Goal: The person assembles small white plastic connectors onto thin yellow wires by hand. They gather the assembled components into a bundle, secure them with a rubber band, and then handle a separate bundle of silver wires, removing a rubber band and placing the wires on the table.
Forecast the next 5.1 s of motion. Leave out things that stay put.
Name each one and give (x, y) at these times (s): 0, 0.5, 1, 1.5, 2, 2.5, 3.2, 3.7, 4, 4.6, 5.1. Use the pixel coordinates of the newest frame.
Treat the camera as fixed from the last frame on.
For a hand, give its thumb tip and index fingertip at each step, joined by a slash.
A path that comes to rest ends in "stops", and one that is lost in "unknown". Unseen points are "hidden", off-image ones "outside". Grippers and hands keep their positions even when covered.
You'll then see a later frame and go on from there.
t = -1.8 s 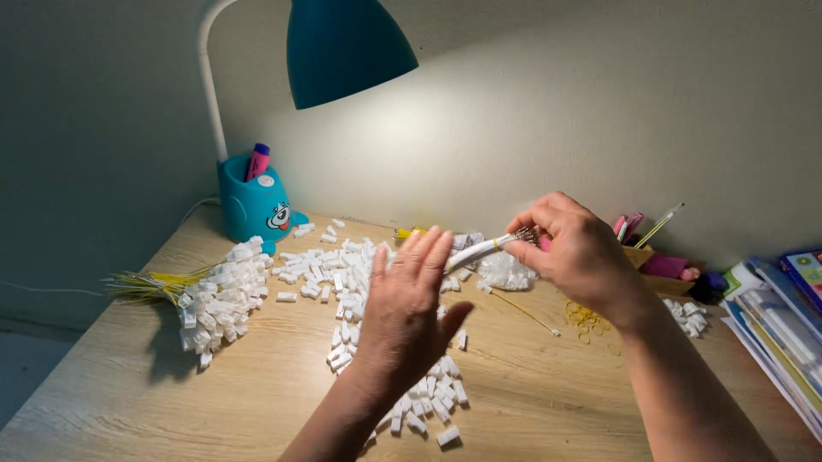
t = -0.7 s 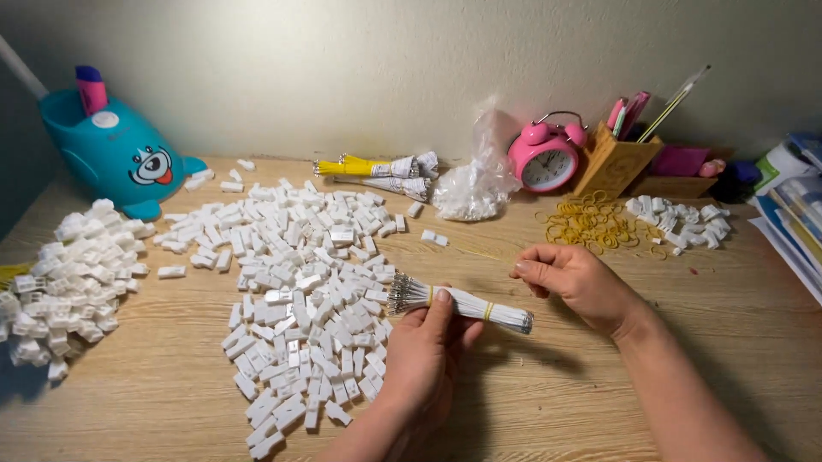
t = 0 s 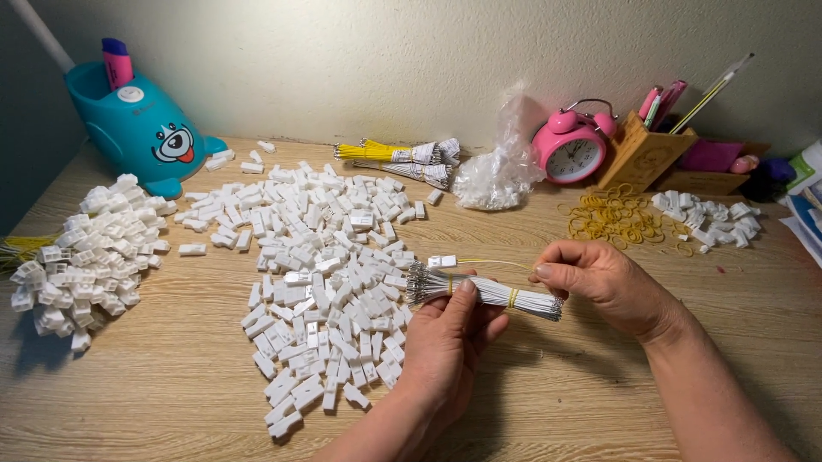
thick bundle of white wires: (485, 291) (494, 297) (493, 298) (491, 297) (491, 296) (492, 296) (507, 340) (462, 402) (464, 402) (465, 394) (464, 394)
yellow wire with white connectors: (495, 262) (483, 271) (481, 273) (482, 273) (483, 273) (497, 262) (501, 278) (503, 289) stops
yellow rubber band: (450, 285) (458, 287) (457, 286) (457, 286) (456, 286) (457, 285) (484, 296) (462, 365) (465, 365) (465, 358) (471, 360)
yellow rubber band: (512, 298) (521, 305) (519, 304) (518, 304) (518, 304) (520, 305) (526, 368) hidden hidden hidden hidden
left hand: (470, 282)/(480, 283) (481, 287)/(491, 288) (478, 287)/(489, 282) (478, 287)/(488, 281) (478, 288)/(488, 284) (479, 286)/(488, 283) (498, 306)/(496, 324) (477, 407)/(497, 391) (478, 410)/(490, 394) (473, 412)/(490, 372) (475, 417)/(487, 360)
right hand: (539, 273)/(541, 287) (521, 286)/(523, 297) (521, 286)/(525, 299) (522, 289)/(527, 300) (523, 289)/(528, 301) (527, 272)/(533, 286) (508, 307)/(489, 309) (483, 373)/(478, 371) (484, 369)/(486, 380) (487, 359)/(483, 375) (492, 369)/(487, 380)

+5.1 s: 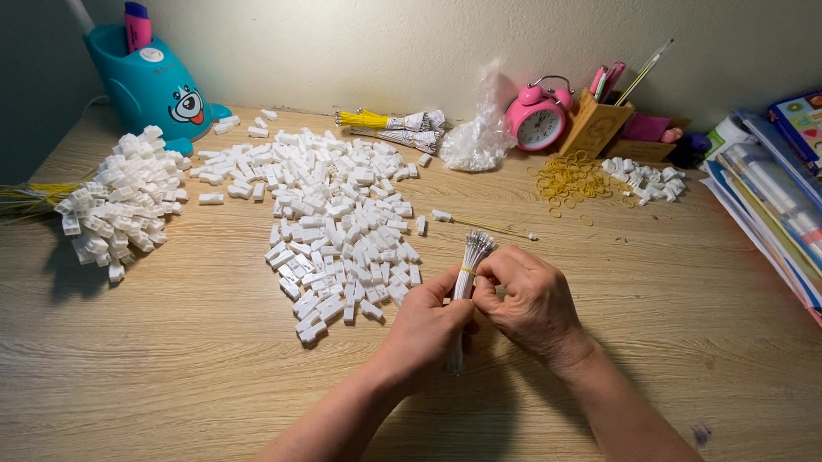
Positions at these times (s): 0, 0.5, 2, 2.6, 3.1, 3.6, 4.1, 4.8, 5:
thick bundle of white wires: (462, 298) (455, 290) (463, 259) (483, 258) (487, 291) (443, 257) (442, 281) (428, 273) (432, 270)
yellow rubber band: (467, 269) (458, 266) (458, 269) (528, 228) (513, 248) (482, 231) (625, 214) hidden hidden
left hand: (472, 312)/(478, 276) (456, 304)/(476, 293) (444, 301)/(455, 267) (447, 292)/(473, 251) (480, 301)/(497, 293) (448, 271)/(448, 252) (453, 264)/(461, 260) (436, 260)/(440, 252) (438, 261)/(439, 249)
right hand: (484, 276)/(481, 282) (469, 274)/(467, 267) (466, 275)/(469, 275) (532, 224)/(536, 228) (519, 234)/(519, 238) (488, 231)/(489, 230) (631, 200)/(628, 198) outside outside

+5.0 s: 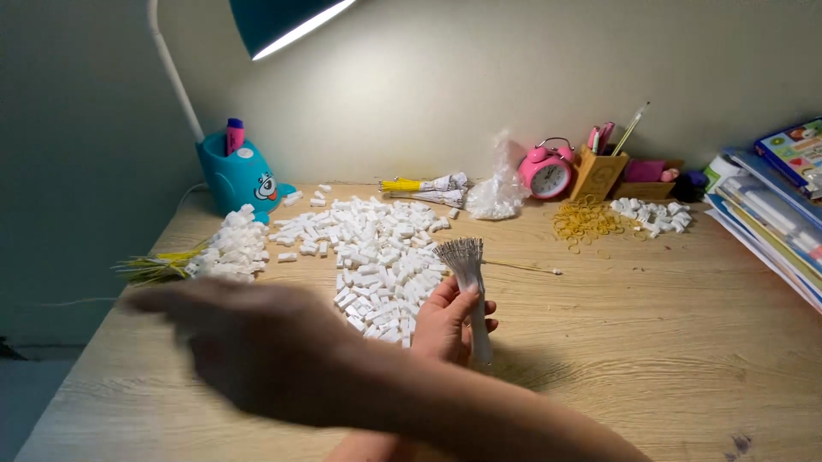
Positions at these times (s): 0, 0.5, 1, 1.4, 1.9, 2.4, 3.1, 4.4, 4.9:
thick bundle of white wires: (473, 298) (479, 299) (497, 313) (501, 324) (491, 315) (482, 308) (481, 305) (465, 301) (473, 307)
yellow rubber band: hidden (499, 316) (520, 330) (523, 342) (524, 335) (518, 339) (528, 324) (528, 312) (604, 273)
left hand: (477, 289)/(476, 280) (484, 278)/(476, 284) (500, 297)/(492, 293) (510, 309)/(504, 300) (498, 302)/(493, 299) (485, 296)/(477, 296) (481, 287)/(484, 292) (463, 289)/(467, 288) (470, 294)/(462, 289)
right hand: (207, 341)/(124, 293) (510, 312)/(500, 312) (528, 329)/(523, 332) (526, 341)/(541, 350) (539, 335)/(543, 341) (539, 369)/(543, 369) (524, 326)/(518, 341) (533, 318)/(536, 324) (600, 279)/(605, 285)

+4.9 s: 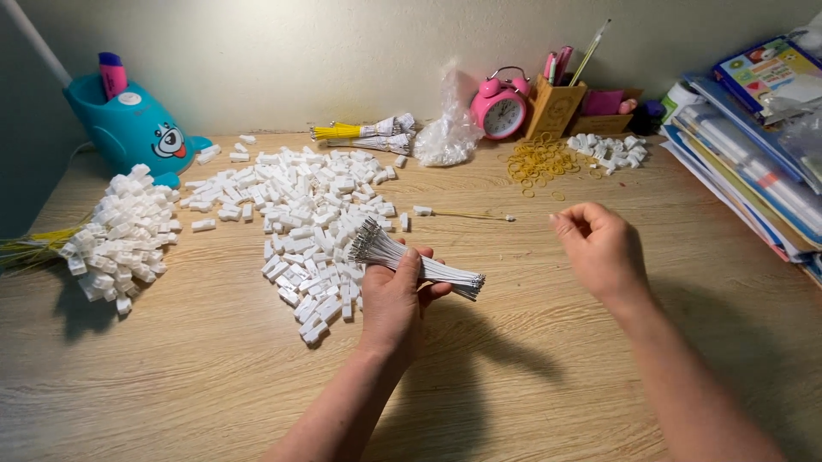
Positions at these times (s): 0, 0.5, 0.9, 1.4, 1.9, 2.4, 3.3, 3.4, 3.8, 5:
thick bundle of white wires: (419, 264) (459, 287) (464, 295) (481, 276) (505, 277) (583, 252) (601, 268) (600, 272) (612, 291) (612, 291)
yellow rubber band: (555, 218) (628, 259) (628, 259) (628, 259) (628, 259) (628, 259) (628, 259) (628, 259) (629, 246) (524, 147)
left hand: (413, 251)/(407, 246) (465, 279)/(467, 276) (459, 277)/(461, 284) (472, 280)/(471, 298) (462, 277)/(474, 286) (465, 280)/(471, 287) (467, 284)/(472, 290) (467, 285)/(473, 291) (469, 290)/(475, 294) (475, 294)/(478, 301)
right hand: (552, 224)/(557, 231) (487, 303)/(479, 248) (468, 290)/(460, 309) (480, 293)/(467, 290) (494, 281)/(484, 291) (584, 265)/(589, 275) (604, 282)/(614, 289) (602, 283)/(615, 285) (621, 248)/(623, 244) (539, 167)/(523, 164)

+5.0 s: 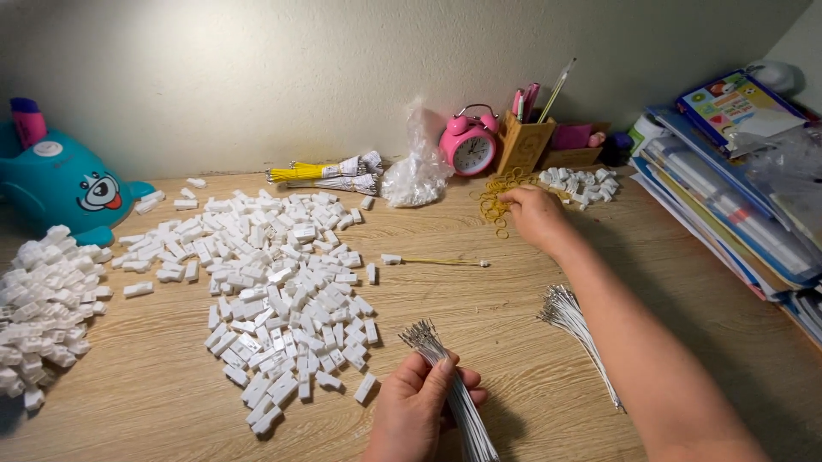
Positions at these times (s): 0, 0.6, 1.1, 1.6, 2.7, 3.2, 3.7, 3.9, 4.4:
thin bundle of white wires: (456, 391) (452, 386) (454, 389) (450, 391) (488, 366) (489, 360) (476, 356) (499, 372) (499, 372)
left hand: (452, 360)/(456, 367) (448, 357)/(449, 365) (447, 370)/(464, 352) (437, 363)/(451, 358) (329, 426)/(340, 408) (371, 415)/(352, 395) (371, 403)/(354, 401) (368, 397)/(353, 405) (371, 397)/(372, 388)
right hand: (515, 211)/(498, 206) (471, 314)/(475, 280) (466, 425)/(451, 433) (467, 428)/(441, 432) (504, 388)/(517, 401) (502, 386)/(510, 363) (470, 371)/(481, 357) (489, 339)/(494, 340) (491, 336)/(494, 351)

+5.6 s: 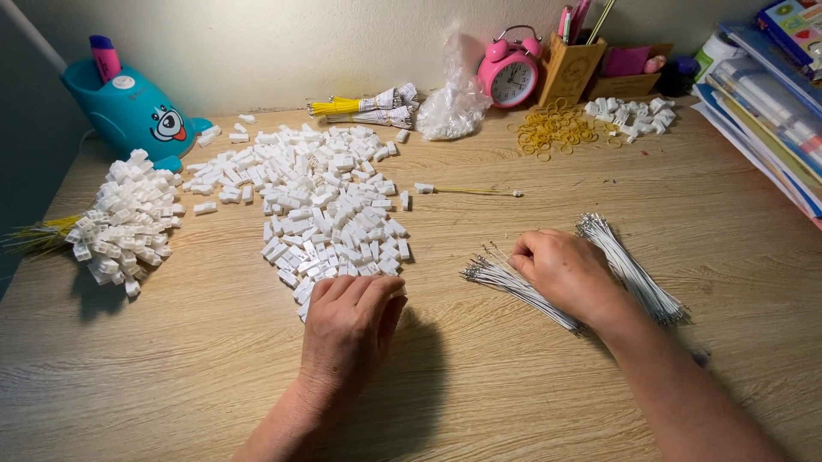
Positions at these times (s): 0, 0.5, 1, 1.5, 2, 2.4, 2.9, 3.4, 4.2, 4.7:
single white wire: (506, 255) (525, 249) (507, 221) (445, 269) (440, 282) stops
white plastic connector: (401, 293) (390, 286) (390, 256) (395, 267) (395, 273) (402, 274) (408, 276) (415, 279) (421, 282) (425, 284)
left hand: (401, 291)/(398, 287) (388, 291)/(385, 284) (395, 261)/(396, 237) (388, 267)/(395, 249) (387, 267)/(389, 253) (396, 272)/(399, 257) (400, 276)/(402, 264) (405, 279)/(406, 265) (410, 280)/(412, 269) (414, 284)/(414, 273)
right hand: (512, 259)/(517, 266) (536, 235)/(537, 240) (511, 219)/(509, 221) (448, 266)/(447, 269) (443, 276)/(443, 285) (440, 282)/(440, 291) (440, 283)/(443, 289) (443, 280)/(444, 286) (437, 276)/(440, 283) (437, 281)/(440, 290)

